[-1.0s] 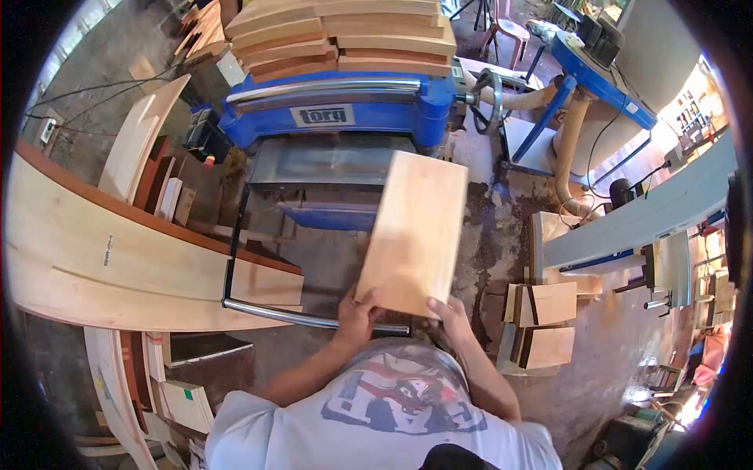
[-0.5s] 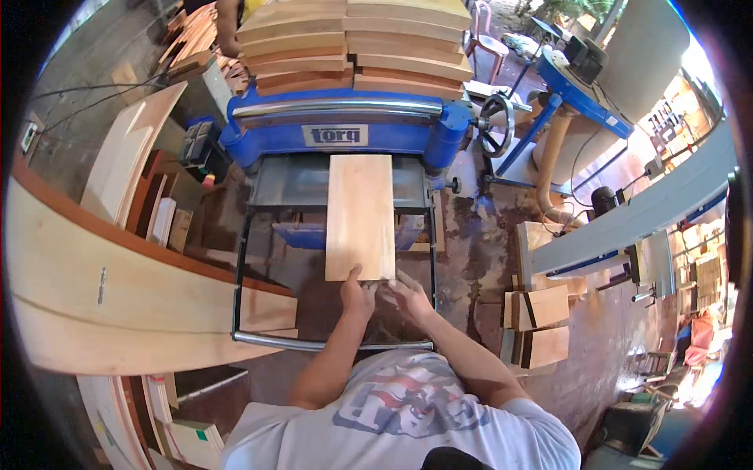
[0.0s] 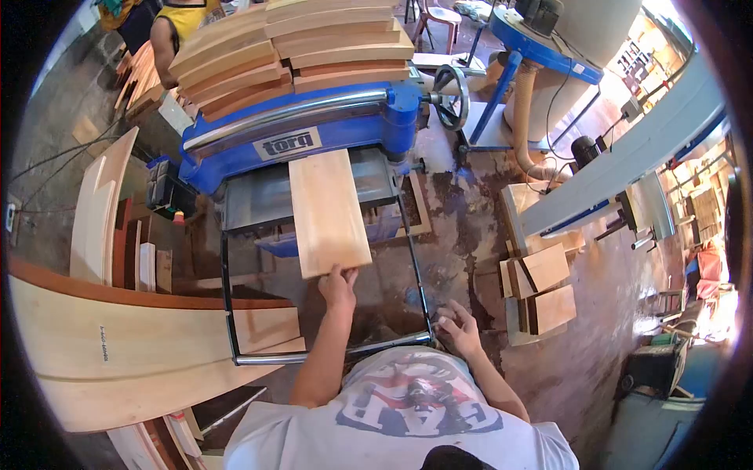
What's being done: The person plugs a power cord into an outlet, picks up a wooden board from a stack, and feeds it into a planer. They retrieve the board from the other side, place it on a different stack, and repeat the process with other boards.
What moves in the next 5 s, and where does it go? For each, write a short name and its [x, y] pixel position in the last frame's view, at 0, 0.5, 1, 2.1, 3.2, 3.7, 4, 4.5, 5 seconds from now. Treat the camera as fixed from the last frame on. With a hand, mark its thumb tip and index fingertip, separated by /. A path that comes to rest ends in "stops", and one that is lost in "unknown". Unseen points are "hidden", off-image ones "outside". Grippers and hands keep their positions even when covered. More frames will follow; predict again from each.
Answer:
light wooden board: [328, 214] [321, 176] [321, 176] [321, 176] [321, 176] hidden hidden hidden hidden
light wooden board: [554, 309] [554, 309] [554, 309] [486, 277] [261, 221] [263, 199] [262, 196] [274, 179] [278, 174]
left hand: [338, 261]/[333, 256] [344, 265]/[342, 264] [418, 321]/[394, 308] [446, 317]/[430, 292] [268, 260]/[254, 266] [270, 225]/[253, 231] [286, 226]/[260, 222] [288, 193]/[282, 191] [316, 269]/[302, 259]
right hand: [442, 320]/[450, 303] [504, 319]/[515, 317] [549, 318]/[542, 326] [531, 310]/[523, 306] [351, 276]/[360, 268] [401, 311]/[407, 296] [408, 309]/[416, 292] [425, 310]/[428, 297] [482, 336]/[483, 338]

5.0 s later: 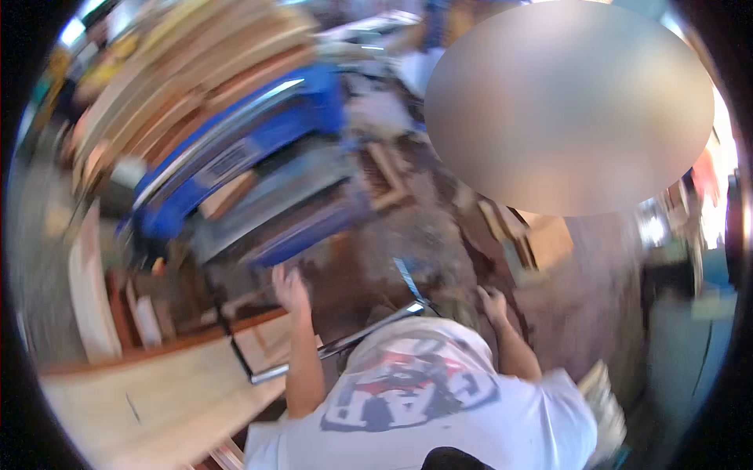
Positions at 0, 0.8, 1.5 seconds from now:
left hand: [291, 272]/[277, 266] [421, 323]/[401, 310] [422, 316]/[410, 306]
right hand: [478, 289]/[481, 290] [532, 206]/[546, 210] [534, 206]/[531, 209]

